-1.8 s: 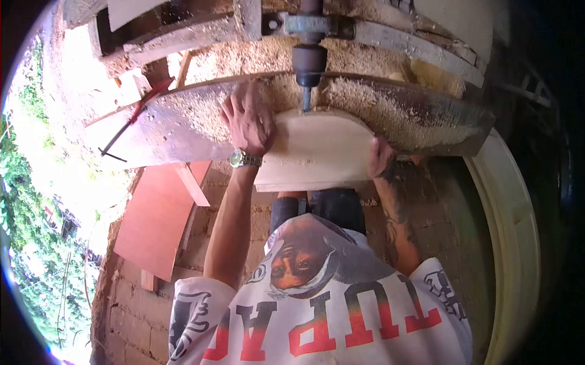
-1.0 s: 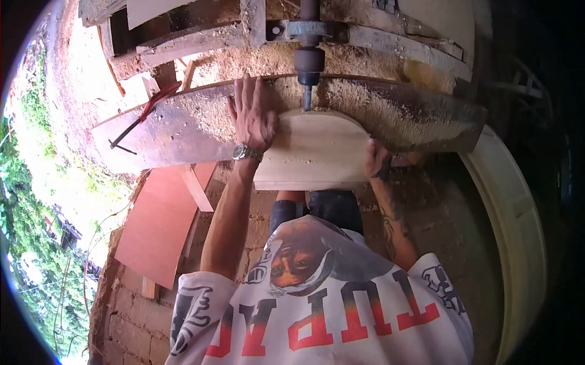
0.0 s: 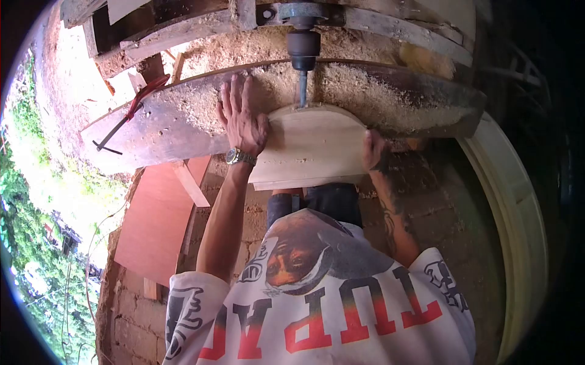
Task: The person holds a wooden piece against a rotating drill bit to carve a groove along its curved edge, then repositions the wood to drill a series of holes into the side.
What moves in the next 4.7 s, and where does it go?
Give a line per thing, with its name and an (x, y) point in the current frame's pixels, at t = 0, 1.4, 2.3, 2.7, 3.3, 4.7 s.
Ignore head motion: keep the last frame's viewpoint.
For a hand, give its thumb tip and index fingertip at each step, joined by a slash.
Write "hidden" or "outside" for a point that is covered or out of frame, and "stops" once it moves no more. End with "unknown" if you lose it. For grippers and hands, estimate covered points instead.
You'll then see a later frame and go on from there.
arched light wooden board: (309, 146) (309, 145) (309, 139) (315, 125) (308, 140) (306, 136)
left hand: (264, 113)/(247, 77) (262, 112)/(245, 76) (261, 103)/(243, 66) (256, 98)/(235, 60) (257, 109)/(241, 73) (253, 99)/(243, 65)
right hand: (365, 132)/(365, 136) (366, 130)/(365, 130) (367, 123)/(366, 126) (374, 105)/(371, 109) (365, 122)/(365, 126) (361, 126)/(359, 131)

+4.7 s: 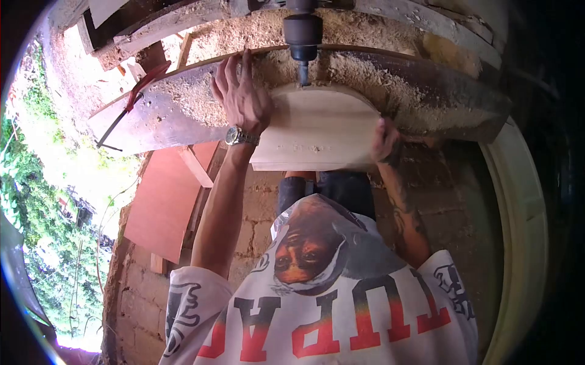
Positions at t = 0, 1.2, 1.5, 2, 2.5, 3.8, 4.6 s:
arched light wooden board: (315, 129) (313, 140) (315, 139) (314, 132) (316, 126) (311, 123) (315, 131)
left hand: (259, 87)/(246, 50) (264, 104)/(251, 66) (263, 102)/(251, 66) (252, 100)/(251, 64) (253, 92)/(250, 56) (257, 77)/(240, 54) (257, 101)/(238, 61)
right hand: (377, 120)/(376, 125) (378, 132)/(376, 135) (376, 133)/(376, 132) (377, 128)/(374, 126) (384, 119)/(378, 121) (379, 120)/(375, 126) (377, 114)/(379, 114)

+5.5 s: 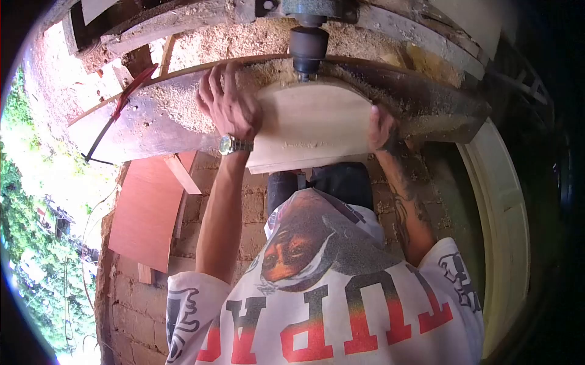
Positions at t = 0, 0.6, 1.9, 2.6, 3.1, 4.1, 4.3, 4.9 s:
arched light wooden board: (310, 125) (294, 125) (317, 130) (312, 144) (305, 155) (309, 147) stops
left hand: (244, 89)/(235, 61) (254, 70)/(239, 49) (252, 101)/(236, 62) (253, 112)/(248, 70) (248, 121)/(243, 86) (269, 91)/(243, 55) (266, 95)/(242, 58) (257, 86)/(239, 57)
right hand: (371, 108)/(370, 107) (363, 120)/(360, 117) (380, 105)/(378, 107) (372, 132)/(370, 131) (355, 144)/(355, 147) (360, 141)/(357, 142) (359, 143)/(356, 142) (357, 137)/(353, 139)

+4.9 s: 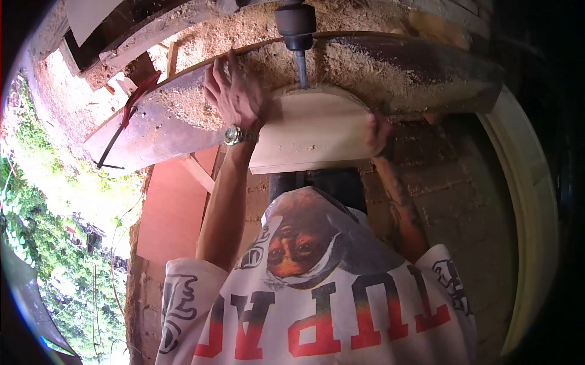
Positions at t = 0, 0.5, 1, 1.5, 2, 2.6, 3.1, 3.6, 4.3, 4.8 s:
arched light wooden board: (313, 130) (314, 125) (308, 118) (303, 111) (305, 125) (310, 102) (299, 115) (317, 112) (316, 106) (298, 116)
left hand: (252, 75)/(229, 51) (255, 80)/(228, 53) (245, 69)/(229, 52) (236, 55)/(231, 55) (250, 77)/(226, 53) (238, 58)/(224, 52) (247, 52)/(230, 41) (242, 62)/(231, 51) (233, 54)/(227, 55) (248, 52)/(233, 44)
right hand: (367, 116)/(364, 119) (367, 106)/(371, 107) (367, 101)/(368, 103) (368, 92)/(366, 92) (362, 105)/(362, 106) (373, 70)/(371, 70) (378, 101)/(371, 104) (375, 93)/(377, 93) (375, 79)/(377, 81) (367, 102)/(365, 105)

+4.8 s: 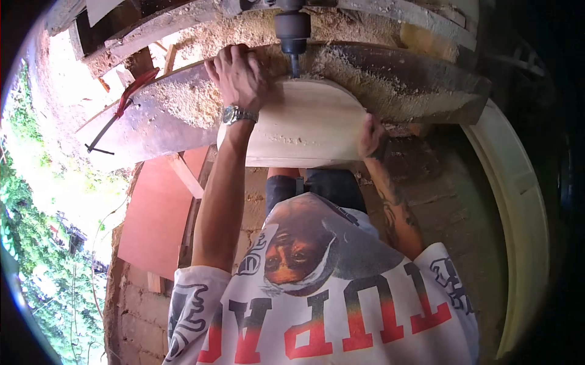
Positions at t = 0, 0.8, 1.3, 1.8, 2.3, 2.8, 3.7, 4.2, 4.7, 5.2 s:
arched light wooden board: (296, 123) (305, 115) (314, 118) (311, 113) (313, 113) (313, 123) (295, 123) (300, 117) (303, 115) (316, 119)
left hand: (254, 54)/(239, 45) (245, 45)/(245, 50) (259, 52)/(254, 50) (258, 50)/(257, 54) (260, 48)/(257, 48) (246, 59)/(242, 50) (236, 56)/(236, 59) (234, 49)/(235, 63) (233, 49)/(234, 58) (247, 56)/(246, 56)
right hand: (365, 114)/(361, 117) (375, 101)/(370, 109) (387, 111)/(383, 120) (388, 103)/(383, 112) (392, 104)/(385, 112) (373, 103)/(370, 108) (352, 109)/(351, 109) (353, 107)/(356, 108) (361, 96)/(361, 98) (370, 109)/(368, 114)

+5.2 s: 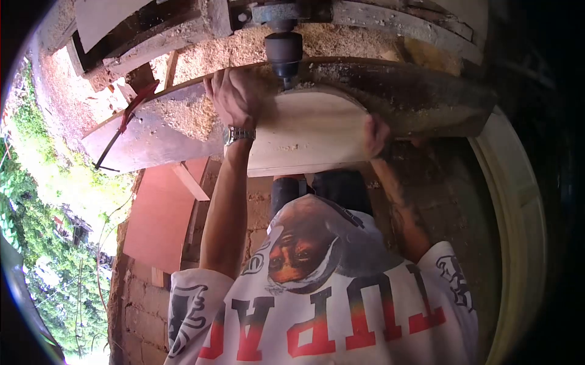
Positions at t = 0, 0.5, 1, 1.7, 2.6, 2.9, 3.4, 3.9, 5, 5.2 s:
arched light wooden board: (306, 130) (297, 129) (300, 124) (299, 129) (297, 131) (294, 134) (287, 141) (292, 159) (308, 155) (306, 155)
left hand: (236, 74)/(237, 71) (221, 85)/(217, 70) (230, 62)/(233, 57) (240, 65)/(239, 66) (216, 76)/(209, 70) (216, 79)/(211, 73) (218, 84)/(206, 76) (227, 140)/(221, 134) (265, 141)/(245, 137) (268, 137)/(249, 131)
right hand: (363, 119)/(362, 122) (353, 107)/(360, 100) (360, 112)/(358, 115) (372, 121)/(371, 124) (354, 116)/(360, 117) (349, 116)/(352, 119) (342, 127)/(344, 124) (358, 156)/(352, 155) (375, 164)/(367, 160) (367, 177)/(358, 166)

